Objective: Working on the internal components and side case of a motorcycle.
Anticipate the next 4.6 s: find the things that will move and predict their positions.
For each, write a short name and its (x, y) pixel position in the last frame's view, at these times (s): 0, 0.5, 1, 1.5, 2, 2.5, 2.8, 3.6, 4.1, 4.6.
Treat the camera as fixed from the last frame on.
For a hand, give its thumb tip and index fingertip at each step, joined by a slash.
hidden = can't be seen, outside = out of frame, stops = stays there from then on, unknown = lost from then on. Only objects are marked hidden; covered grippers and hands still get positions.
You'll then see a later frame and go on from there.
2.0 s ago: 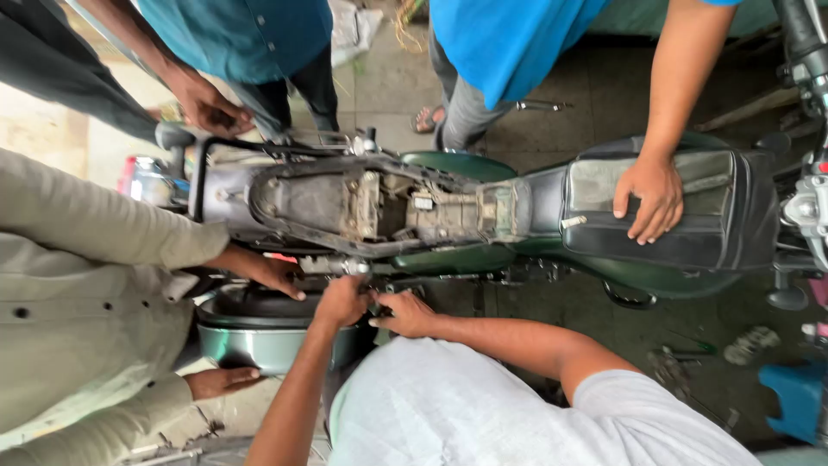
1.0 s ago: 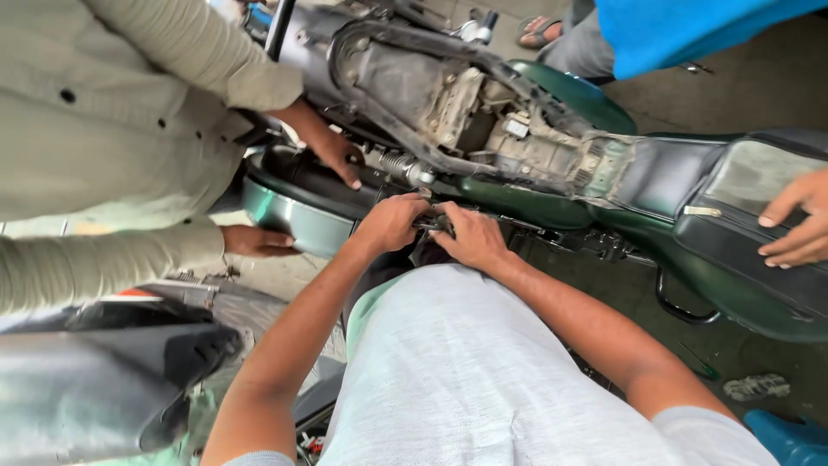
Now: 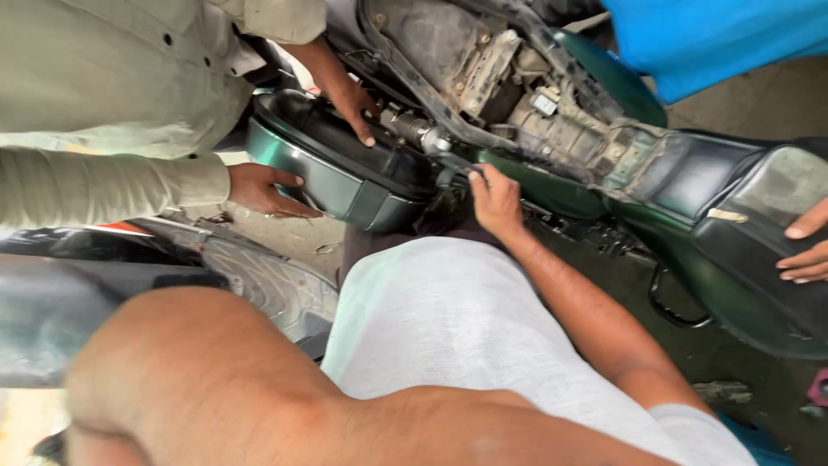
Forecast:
black metal loop handle bracket: (461, 164) (472, 182) (459, 188) (459, 199) (452, 189) (449, 172) (448, 166) (449, 173) (450, 178) (445, 179)
left hand: (417, 318)/(430, 324) (413, 195)/(439, 223) (408, 191)/(412, 183) (430, 219)/(425, 218) (424, 202)/(418, 200) (413, 179)/(407, 172) (423, 191)/(418, 178) (473, 155)/(483, 132) (422, 132)/(408, 133) (446, 157)/(429, 142)
right hand: (475, 175)/(477, 171) (481, 188)/(482, 178) (469, 196)/(469, 189) (464, 201)/(460, 190) (458, 193)/(452, 180) (453, 183)/(453, 168) (453, 178)/(453, 162) (449, 186)/(452, 184) (459, 189)/(459, 170) (456, 190)/(454, 174)

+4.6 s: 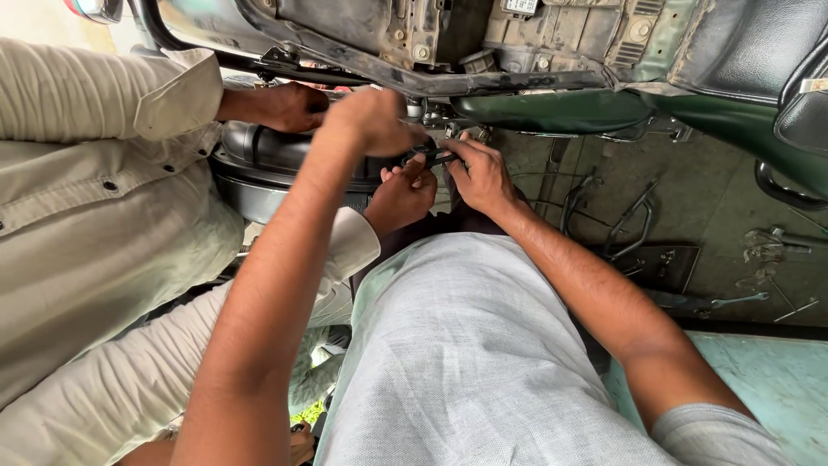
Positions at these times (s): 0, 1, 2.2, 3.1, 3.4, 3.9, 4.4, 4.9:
silver sleeve nut: hidden (478, 150) (469, 149) (447, 136) (446, 141) (387, 124) hidden hidden
small silver bolt: hidden (486, 152) hidden (464, 138) (464, 142) (524, 126) (438, 154) hidden
left hand: (419, 137)/(395, 124) (435, 173)/(423, 156) (461, 167)/(468, 135) (457, 152)/(456, 121) (456, 155)/(455, 126) (375, 131)/(393, 109) (412, 89)/(387, 125) (408, 136)/(390, 144)
right hand: (452, 161)/(444, 142) (487, 162)/(462, 133) (478, 154)/(472, 154) (470, 152)/(471, 130) (472, 145)/(468, 138) (537, 121)/(521, 117) (439, 156)/(436, 155) (428, 153)/(423, 150)

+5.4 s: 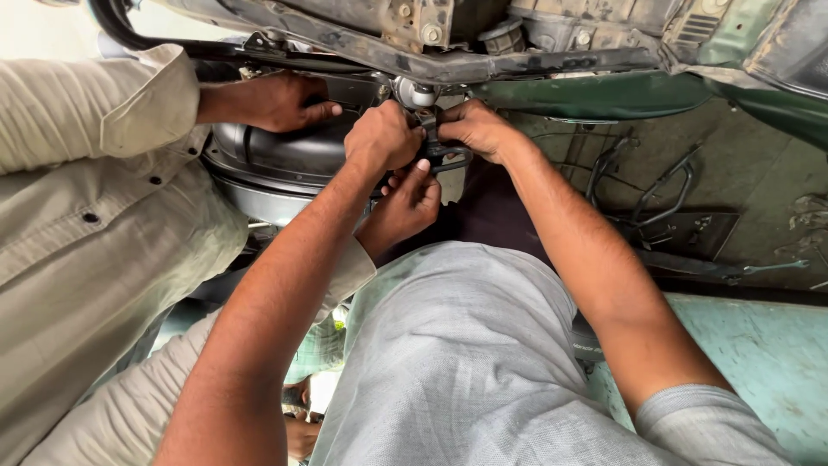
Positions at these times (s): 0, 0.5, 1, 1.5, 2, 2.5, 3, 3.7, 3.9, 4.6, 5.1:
silver sleeve nut: hidden hidden hidden (399, 119) (401, 110) hidden hidden hidden (405, 120) (390, 136) hidden
left hand: (423, 135)/(406, 133) (423, 133)/(406, 134) (423, 134)/(412, 135) (382, 95)/(393, 104) (396, 109)/(406, 102) (414, 87)/(406, 113) (407, 107)/(388, 96) (404, 107)/(391, 105) (402, 111)/(406, 112) (391, 134)/(404, 133) (427, 122)/(409, 120)
right hand: (439, 135)/(430, 134) (437, 132)/(431, 131) (443, 123)/(432, 124) (425, 119)/(421, 122) (442, 113)/(433, 118) (442, 121)/(433, 125) (432, 128)/(427, 128) (433, 136)/(427, 134) stops

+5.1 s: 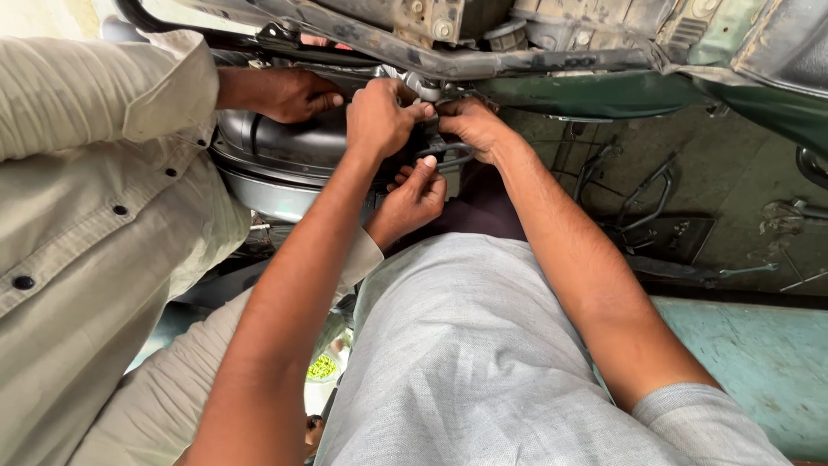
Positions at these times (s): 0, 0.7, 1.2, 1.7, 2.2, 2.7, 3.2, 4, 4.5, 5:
left hand: (432, 108)/(413, 106) (435, 114)/(415, 107) (419, 108)/(411, 101) (441, 113)/(418, 103) (437, 126)/(409, 113) (432, 113)/(419, 100) (428, 108)/(408, 105) (438, 110)/(423, 108) (439, 114)/(429, 112) (442, 109)/(429, 111)
right hand: (432, 125)/(424, 122) (438, 129)/(436, 132) (443, 117)/(438, 123) (443, 104)/(435, 115) (429, 106)/(432, 123) (430, 101)/(427, 118) (440, 119)/(437, 119) (438, 127)/(430, 122) (439, 131)/(431, 127) (447, 118)/(438, 109)

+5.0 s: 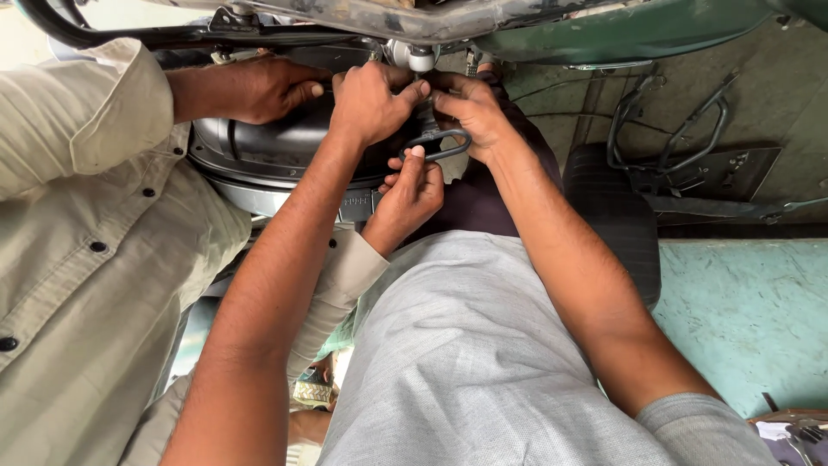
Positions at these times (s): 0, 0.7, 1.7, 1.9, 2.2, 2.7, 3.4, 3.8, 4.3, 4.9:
left hand: (425, 86)/(413, 87) (388, 81)/(385, 75) (439, 74)/(405, 92) (435, 71)/(405, 88) (433, 69)/(406, 85) (426, 80)/(414, 88) (420, 76)/(414, 72) (419, 82)/(413, 78) stops

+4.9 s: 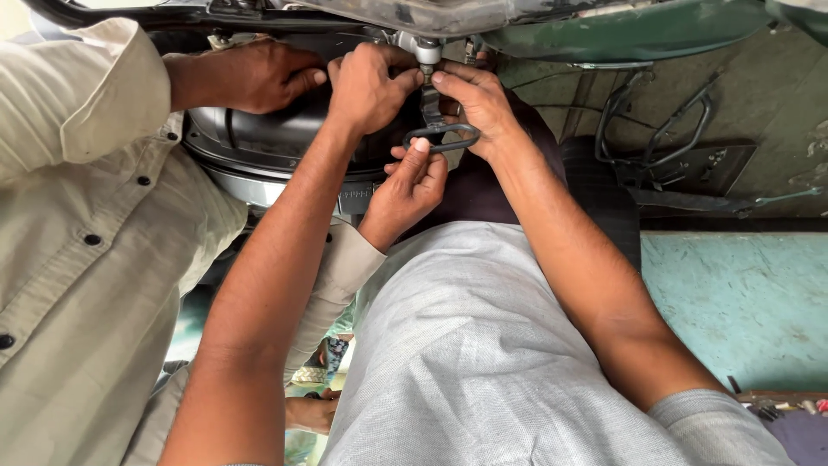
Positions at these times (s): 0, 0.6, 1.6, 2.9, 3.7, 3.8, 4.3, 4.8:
left hand: (421, 74)/(414, 68) (399, 66)/(413, 61) (379, 97)/(369, 89) (422, 92)/(399, 85) (425, 90)/(408, 82) (427, 86)/(411, 78) (428, 95)/(410, 84) (440, 55)/(423, 56)
right hand: (439, 75)/(427, 71) (445, 77)/(429, 64) (440, 93)/(428, 90) (436, 90)/(425, 92) (442, 90)/(429, 87) (439, 81)/(425, 82) (434, 94)/(425, 86) (438, 94)/(426, 83)

